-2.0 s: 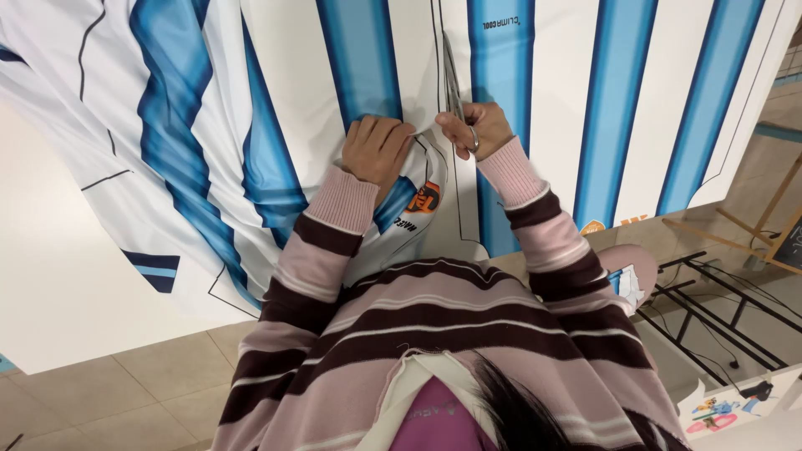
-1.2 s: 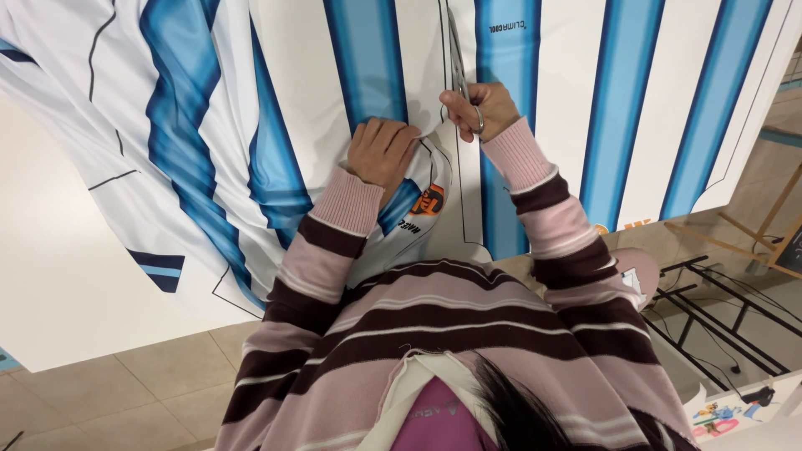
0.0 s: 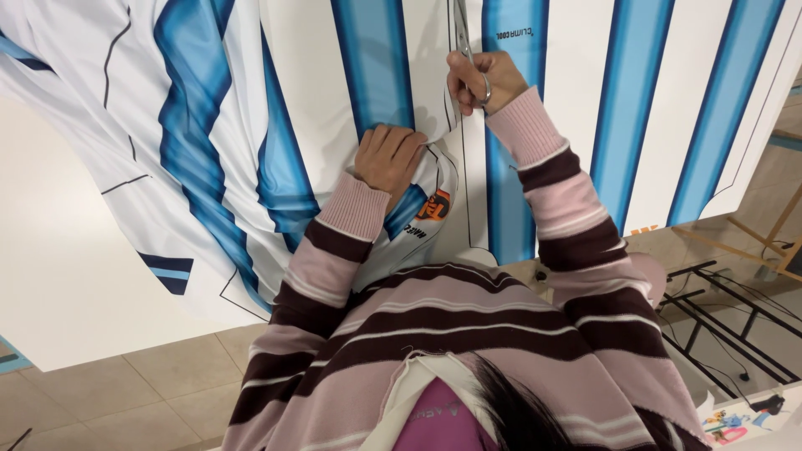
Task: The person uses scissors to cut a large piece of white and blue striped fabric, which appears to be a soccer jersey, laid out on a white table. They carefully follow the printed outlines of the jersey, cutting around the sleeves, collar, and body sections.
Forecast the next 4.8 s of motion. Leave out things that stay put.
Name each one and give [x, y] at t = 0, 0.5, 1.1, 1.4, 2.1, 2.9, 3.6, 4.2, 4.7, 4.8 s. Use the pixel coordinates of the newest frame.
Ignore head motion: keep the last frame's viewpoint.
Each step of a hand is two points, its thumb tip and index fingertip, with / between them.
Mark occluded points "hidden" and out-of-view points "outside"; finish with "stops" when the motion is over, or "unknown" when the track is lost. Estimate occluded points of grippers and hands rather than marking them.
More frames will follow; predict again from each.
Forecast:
metal scissors: [466, 48] [468, 35] [468, 12] [467, 10] outside [673, 173] outside outside outside outside
blue and white striped jersey front panel: [627, 115] [627, 115] [627, 115] [627, 115] [627, 115] [625, 95] outside outside outside outside
large crumpled white and blue printed fabric: [229, 150] [228, 148] [227, 149] [225, 149] [227, 151] [216, 98] [110, 96] [90, 179] [71, 153] [71, 153]
left hand: [419, 147]/[418, 136] [418, 147]/[419, 137] [419, 148]/[420, 136] [418, 146]/[419, 135] [420, 146]/[419, 136] [448, 14]/outside outside [356, 122]/[307, 80] [313, 7]/outside outside
right hand: [447, 59]/[459, 96] [446, 45]/[462, 80] [450, 14]/[455, 58] [446, 17]/[461, 56] outside/[454, 36] [633, 157]/[682, 155] outside outside [680, 13]/outside outside

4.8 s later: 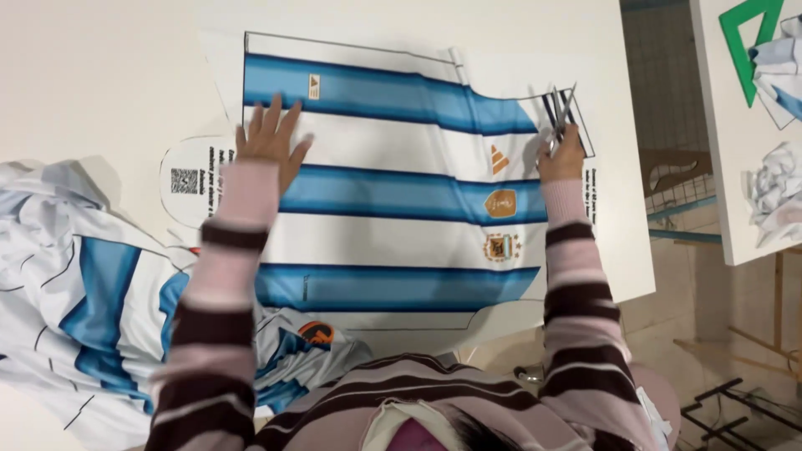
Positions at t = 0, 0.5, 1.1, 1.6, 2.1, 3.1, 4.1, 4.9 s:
metal scissors: [558, 123] [566, 93] [561, 165] [327, 339] [311, 329] [312, 327] [311, 315] [308, 305]
blue and white striped jersey front panel: [401, 188] [406, 170] [424, 147] [367, 241] stops
large crumpled white and blue printed fabric: [107, 307] [107, 307] [108, 366] [63, 405] [43, 366] [43, 337] [44, 334] [47, 328]
left hand: [311, 140]/[295, 103] [296, 111]/[272, 69] [274, 304]/[239, 271] [283, 302]/[278, 292] [275, 318]/[270, 311] stops
right hand: [543, 141]/[558, 124] [536, 98]/[569, 84] [531, 178]/[563, 155] [324, 346]/[323, 353] [298, 344]/[301, 354] [297, 346]/[305, 357] [295, 330]/[306, 349] [291, 319]/[303, 337]

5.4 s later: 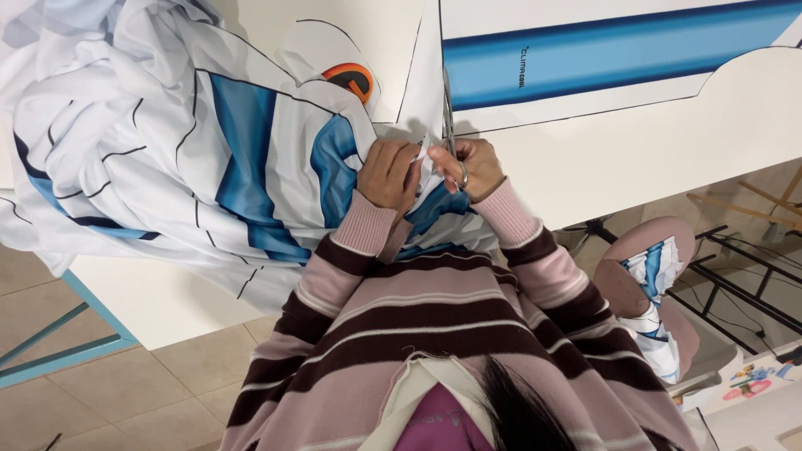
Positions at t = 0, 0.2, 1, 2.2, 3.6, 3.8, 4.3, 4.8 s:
metal scissors: [451, 132] [451, 131] [453, 111] [456, 69] [456, 34] [454, 35] [456, 16] [459, 11]
right hand: [431, 148]/[439, 170] [431, 150]/[442, 171] [432, 130]/[444, 155] [434, 86]/[450, 118] [433, 48]/[447, 89] [431, 50]/[449, 87] [432, 25]/[448, 69] [435, 26]/[455, 66]

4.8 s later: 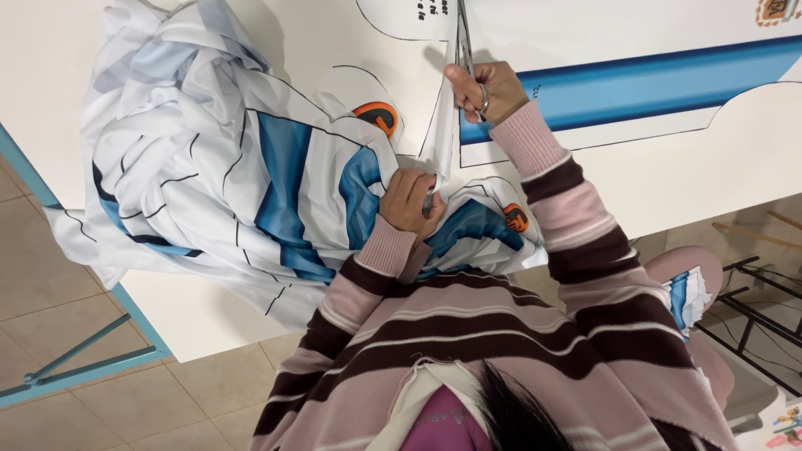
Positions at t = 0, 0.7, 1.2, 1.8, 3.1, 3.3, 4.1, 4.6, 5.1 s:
metal scissors: [469, 58] [471, 41] [532, 101] [700, 128] [475, 147] [476, 145] [475, 128] [475, 127] [470, 107]
blue and white striped jersey front panel: [624, 56] [624, 56] [624, 56] [656, 26] [636, 48] stops
large crumpled white and blue printed fabric: [254, 175] [258, 176] [265, 192] [250, 191] [241, 189] stops
left hand: [432, 193]/[431, 182] [436, 192]/[432, 182] [434, 197]/[427, 172] [429, 167]/[422, 106] [427, 177]/[419, 170] stops
right hand: [447, 70]/[466, 104] [447, 50]/[465, 85] [507, 128]/[513, 123] [653, 137]/[716, 118] [465, 169]/[464, 180] [462, 165]/[466, 178] [460, 146]/[468, 169] [459, 152]/[473, 168] [454, 128]/[464, 149]

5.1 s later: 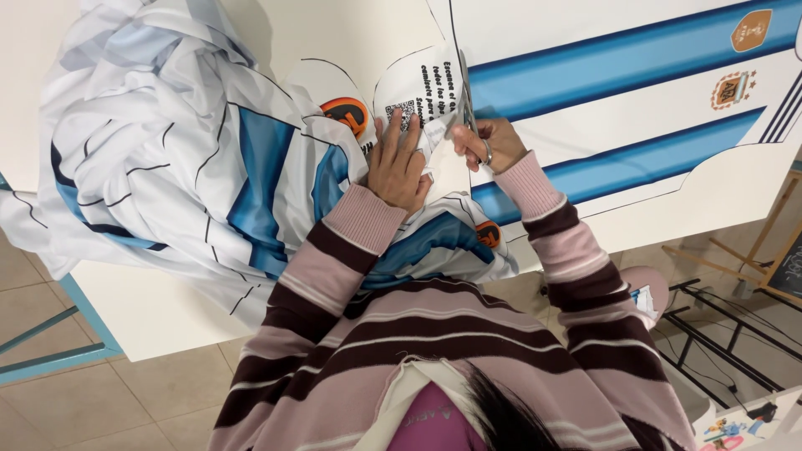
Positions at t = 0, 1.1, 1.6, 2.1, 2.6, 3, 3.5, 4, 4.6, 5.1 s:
metal scissors: [470, 109] [472, 93] [473, 73] [471, 60] [472, 55] [473, 36] [476, 27] [477, 11] outside outside
right hand: [454, 128]/[460, 150] [453, 112]/[469, 135] [454, 88]/[466, 116] [450, 73]/[464, 105] [452, 68]/[469, 101] [456, 47]/[467, 86] [458, 40]/[474, 76] [456, 27]/[475, 62] [456, 2]/[472, 42] outside/[467, 17]

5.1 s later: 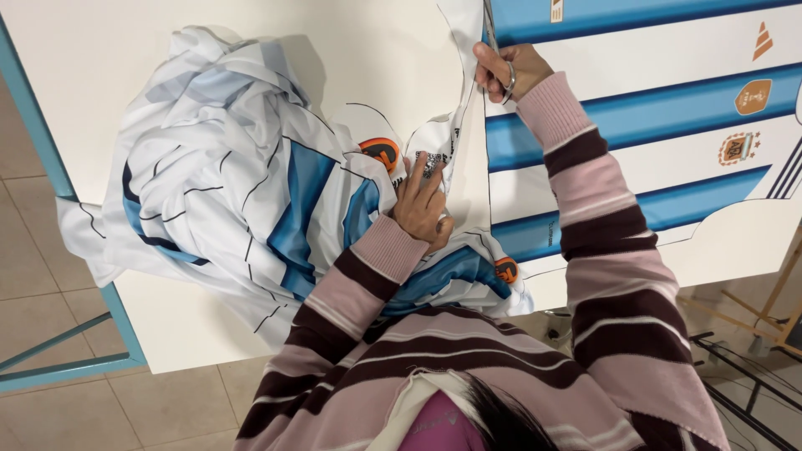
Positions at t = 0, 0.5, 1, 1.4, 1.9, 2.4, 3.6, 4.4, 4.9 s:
metal scissors: [494, 41] [492, 43] [649, 131] [645, 209] [573, 203] [480, 175] [482, 146] [480, 133] [477, 123]
blue and white striped jersey front panel: [643, 118] [643, 118] [636, 115] [638, 125] [635, 185] stops
large crumpled white and blue printed fabric: [279, 200] [281, 203] [278, 213] [271, 207] [267, 218] [254, 222] [254, 215] [257, 211] [261, 207]
left hand: [435, 212]/[432, 207] [435, 210]/[432, 206] [448, 197]/[440, 164] [446, 202]/[449, 160] [452, 179]/[455, 147] [446, 155]/[443, 153] [455, 159]/[444, 159] stops
right hand: [473, 47]/[484, 82] [467, 50]/[485, 80] [615, 141]/[657, 123] [604, 215]/[663, 198] [555, 211]/[562, 196] [476, 187]/[472, 199] [469, 163]/[479, 181] [466, 146]/[478, 168] [464, 137]/[478, 160]

